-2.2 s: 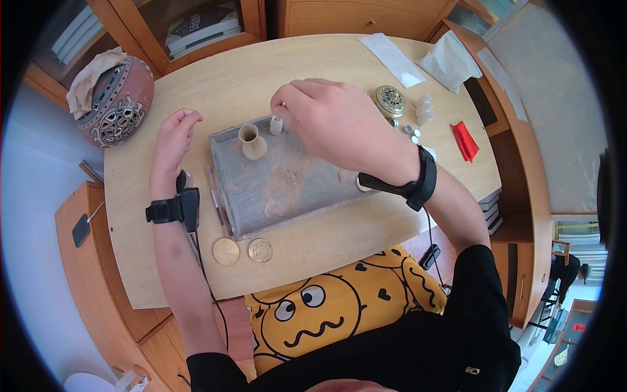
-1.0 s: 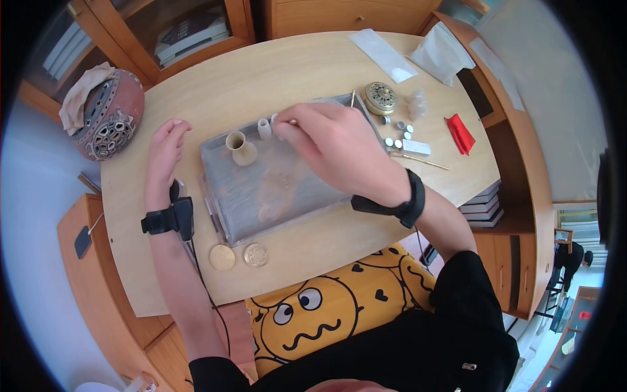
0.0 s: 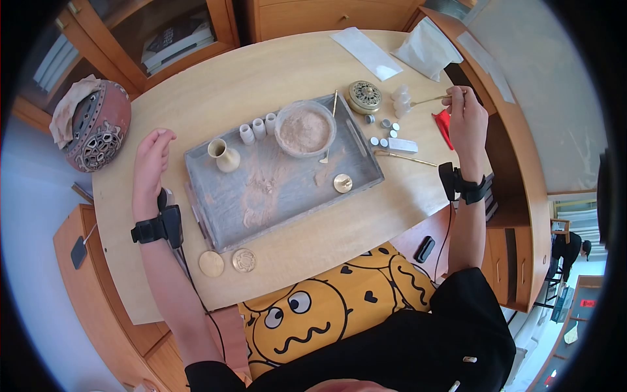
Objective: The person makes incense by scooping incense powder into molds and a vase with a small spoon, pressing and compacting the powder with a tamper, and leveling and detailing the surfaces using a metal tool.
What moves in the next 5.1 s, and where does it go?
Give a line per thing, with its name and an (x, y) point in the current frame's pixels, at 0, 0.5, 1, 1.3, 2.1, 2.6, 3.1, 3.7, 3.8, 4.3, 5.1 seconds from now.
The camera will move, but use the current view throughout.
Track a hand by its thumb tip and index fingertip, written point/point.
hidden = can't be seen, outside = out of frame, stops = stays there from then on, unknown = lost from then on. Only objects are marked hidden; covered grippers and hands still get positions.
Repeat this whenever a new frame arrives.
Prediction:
long brass spoon: (429, 100) (434, 111) (425, 112) (355, 116) (274, 126) (262, 124) (262, 110) (420, 77) (430, 82) (422, 88) (420, 96)
small translucent plastic mold: (402, 107) (406, 113) (397, 113) (308, 139) (262, 139) stops
right hand: (455, 88)/(449, 91) (454, 104)/(445, 108) (454, 109)/(441, 108) (397, 95)/(378, 102) (287, 120)/(289, 119) (271, 115)/(278, 115) (264, 94)/(278, 95) (446, 60)/(440, 63) (453, 71)/(447, 74) (446, 75)/(442, 80) (437, 81)/(433, 87)

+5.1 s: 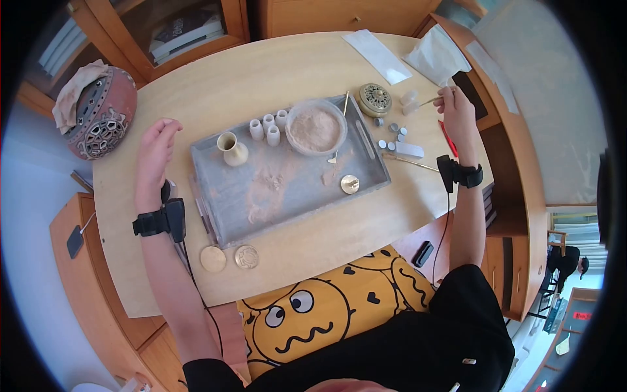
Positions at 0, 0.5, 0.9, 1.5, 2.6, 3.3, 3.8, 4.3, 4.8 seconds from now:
long brass spoon: (429, 102) (443, 121) (420, 109) (308, 122) (262, 124) (257, 108) (415, 59) (438, 85) (428, 92)
small translucent plastic mold: (410, 107) (418, 115) (386, 115) (264, 150) (263, 143) stops
right hand: (447, 89)/(442, 94) (462, 122)/(452, 122) (449, 103)/(437, 104) (328, 104)/(320, 114) (262, 132)/(274, 128) (265, 115)/(267, 109) (443, 55)/(434, 53) (460, 76)/(455, 78) (447, 80)/(442, 84)

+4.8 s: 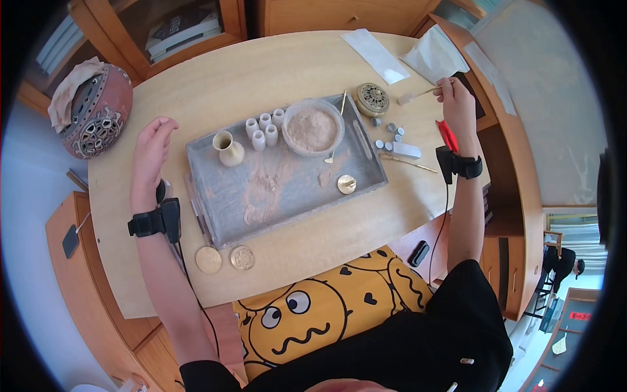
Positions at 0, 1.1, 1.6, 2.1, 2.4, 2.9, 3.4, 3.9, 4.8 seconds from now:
long brass spoon: (426, 92) (379, 109) (323, 133) (281, 130) (273, 127) (307, 95) (354, 95) (369, 106) (364, 113)
small translucent plastic mold: (406, 98) (339, 125) (279, 151) (267, 148) stops
right hand: (446, 80)/(441, 84) (416, 95)/(400, 99) (353, 116)/(341, 124) (293, 117)/(297, 118) (283, 111)/(288, 113) (336, 71)/(328, 73) (394, 74)/(375, 84) (405, 94)/(386, 95) (405, 97)/(384, 100)

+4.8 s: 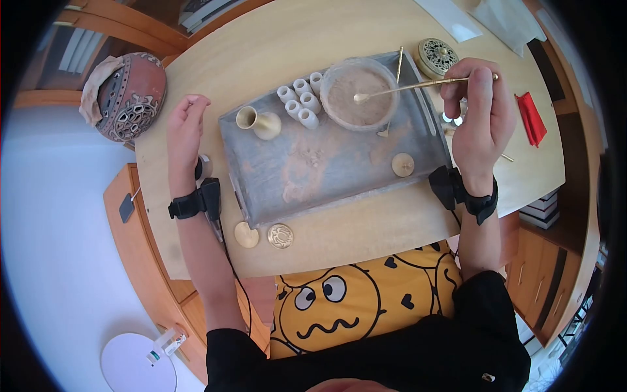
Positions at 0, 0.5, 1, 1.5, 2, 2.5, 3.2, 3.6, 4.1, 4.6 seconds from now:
long brass spoon: (423, 85) (429, 85) (413, 74) (412, 70) (361, 73) (295, 92) (426, 65) (415, 67) (390, 66) (303, 93)
right hand: (480, 69)/(450, 70) (495, 70)/(463, 68) (456, 54)/(433, 60) (461, 54)/(435, 57) (423, 46)/(395, 54) (337, 63)/(319, 74) (469, 45)/(446, 49) (450, 44)/(429, 55) (448, 43)/(419, 51) (354, 67)/(329, 77)

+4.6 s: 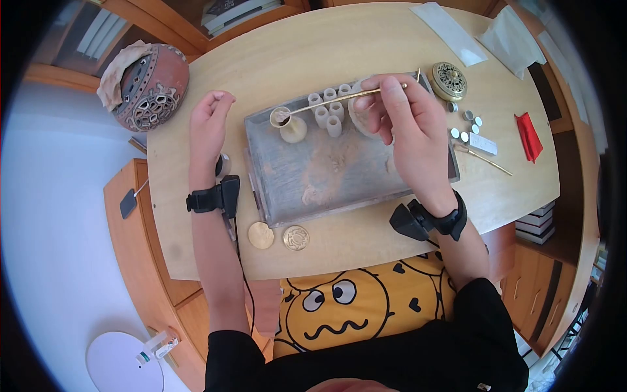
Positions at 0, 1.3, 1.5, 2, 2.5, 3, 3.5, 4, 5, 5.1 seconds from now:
long brass spoon: (341, 99) (426, 87) (418, 84) (347, 98) (340, 102) (434, 85) (427, 86) (401, 83) (342, 103) (398, 88)
right hand: (389, 81)/(364, 88) (461, 68)/(443, 77) (462, 68)/(441, 76) (401, 80)/(376, 89) (388, 97)/(367, 95) (472, 71)/(453, 75) (463, 68)/(444, 78) (450, 70)/(428, 76) (383, 103)/(367, 98) (422, 87)/(404, 83)

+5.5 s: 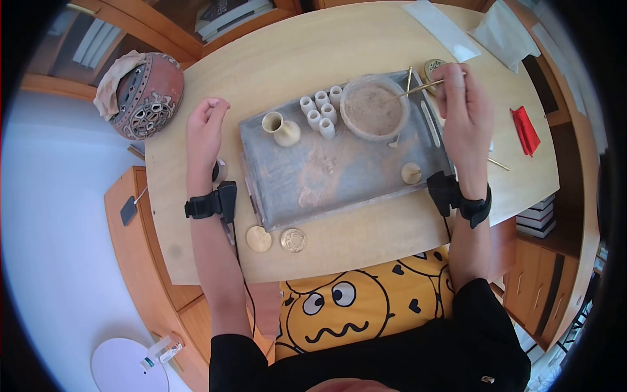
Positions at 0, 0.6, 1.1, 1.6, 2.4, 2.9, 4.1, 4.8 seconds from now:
long brass spoon: (425, 86) (413, 82) (350, 91) (323, 106) (413, 89) (415, 84) (317, 114) (418, 89)
right hand: (452, 67)/(435, 75) (457, 66)/(436, 75) (409, 70)/(380, 78) (363, 96)/(343, 100) (435, 70)/(420, 82) (456, 67)/(434, 77) (352, 107)/(341, 107) (449, 67)/(432, 77)

